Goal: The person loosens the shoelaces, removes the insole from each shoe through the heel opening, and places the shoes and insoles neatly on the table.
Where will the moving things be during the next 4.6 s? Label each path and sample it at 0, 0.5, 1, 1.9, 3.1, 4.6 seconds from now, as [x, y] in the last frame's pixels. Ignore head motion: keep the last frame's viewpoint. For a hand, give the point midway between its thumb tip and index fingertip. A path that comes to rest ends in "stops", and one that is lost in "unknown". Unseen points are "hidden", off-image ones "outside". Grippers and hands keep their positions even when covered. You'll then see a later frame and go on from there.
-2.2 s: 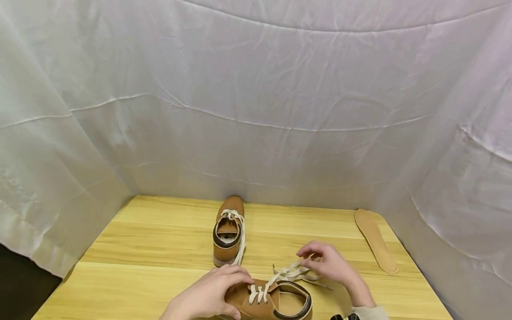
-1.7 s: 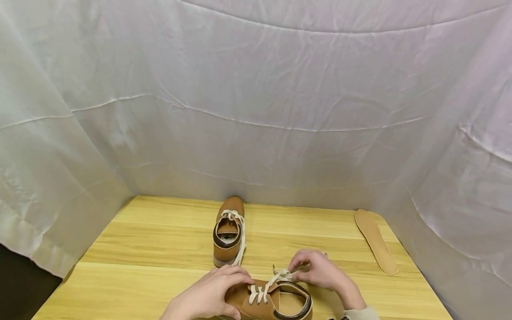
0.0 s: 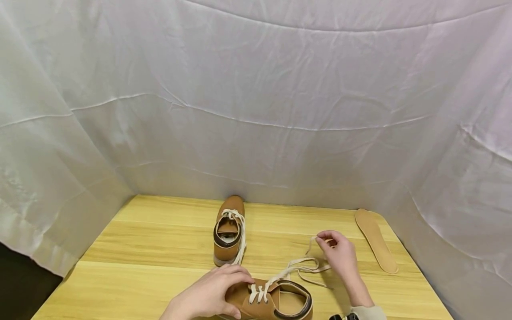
brown leather shoe: [268, 300] [269, 300] [269, 300] [272, 298] [287, 269] [281, 262]
cream shoelace: [295, 265] [295, 265] [283, 273] [283, 273] [283, 273] [294, 249]
left hand: [250, 300] [250, 300] [250, 300] [253, 292] [284, 273] [269, 253]
right hand: [319, 238] [314, 239] [289, 272] [289, 282] [305, 271] [297, 256]

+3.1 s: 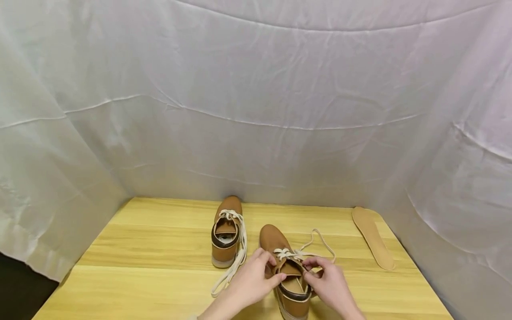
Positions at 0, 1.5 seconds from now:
cream shoelace: [302, 252] [292, 249]
left hand: [283, 272] [267, 252]
right hand: [304, 270] [295, 255]

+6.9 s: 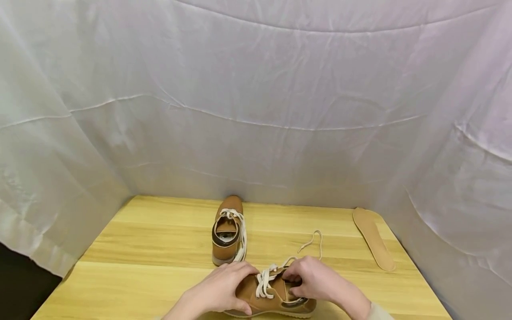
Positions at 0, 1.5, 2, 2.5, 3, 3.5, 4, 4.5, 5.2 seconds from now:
tan insole: [292, 292] [292, 292] [292, 292] [293, 293] [292, 293] [294, 293] [293, 292] [296, 291] [303, 287]
right hand: [289, 286] [291, 288] [293, 286] [292, 285] [291, 283] [287, 280] [287, 278] [292, 279] [305, 276]

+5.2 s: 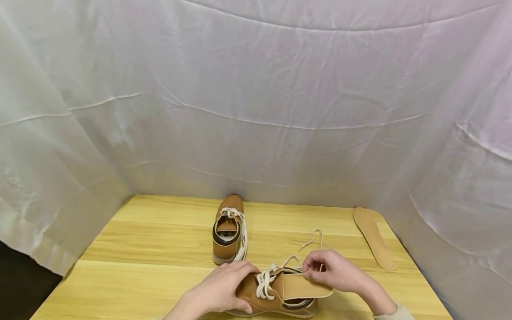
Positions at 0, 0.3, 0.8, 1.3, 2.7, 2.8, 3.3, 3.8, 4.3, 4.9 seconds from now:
tan insole: [304, 286] [304, 286] [302, 288] [302, 288] [301, 286] [302, 286] [308, 285] [316, 286] [323, 288] [325, 289]
right hand: [306, 275] [299, 275] [295, 296] [296, 299] [305, 293] [307, 293] [318, 290] [330, 292] [339, 298] [339, 300]

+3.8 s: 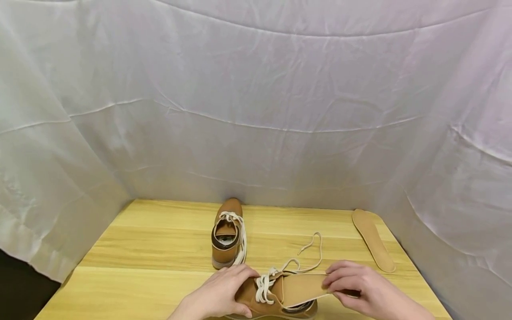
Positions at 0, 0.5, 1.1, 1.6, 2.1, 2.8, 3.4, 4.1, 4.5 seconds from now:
tan insole: [315, 288] [323, 290] [325, 291] [326, 291] [332, 291] [356, 243] [379, 230] [385, 231] [384, 234]
right hand: [329, 294] [338, 300] [338, 302] [339, 304] [349, 303] [375, 265] [389, 248] [393, 244] [385, 246]

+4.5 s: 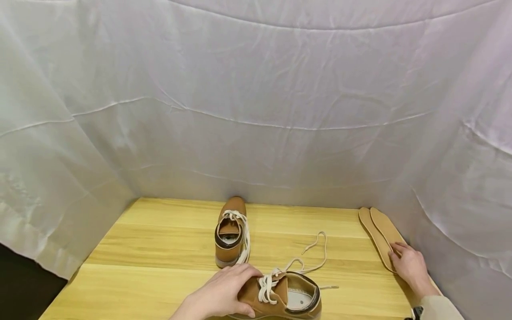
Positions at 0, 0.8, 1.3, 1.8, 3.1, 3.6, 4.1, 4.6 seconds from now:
brown leather shoe: [273, 297] [272, 297] [272, 297] [272, 297] [275, 299] [285, 300] [283, 290] [281, 288]
left hand: [262, 295] [262, 295] [262, 295] [262, 295] [264, 297] [272, 291] [271, 278] [271, 293]
right hand: [392, 247] [394, 243] [393, 248] [388, 235] [293, 277] [305, 288] [307, 303] [298, 294]

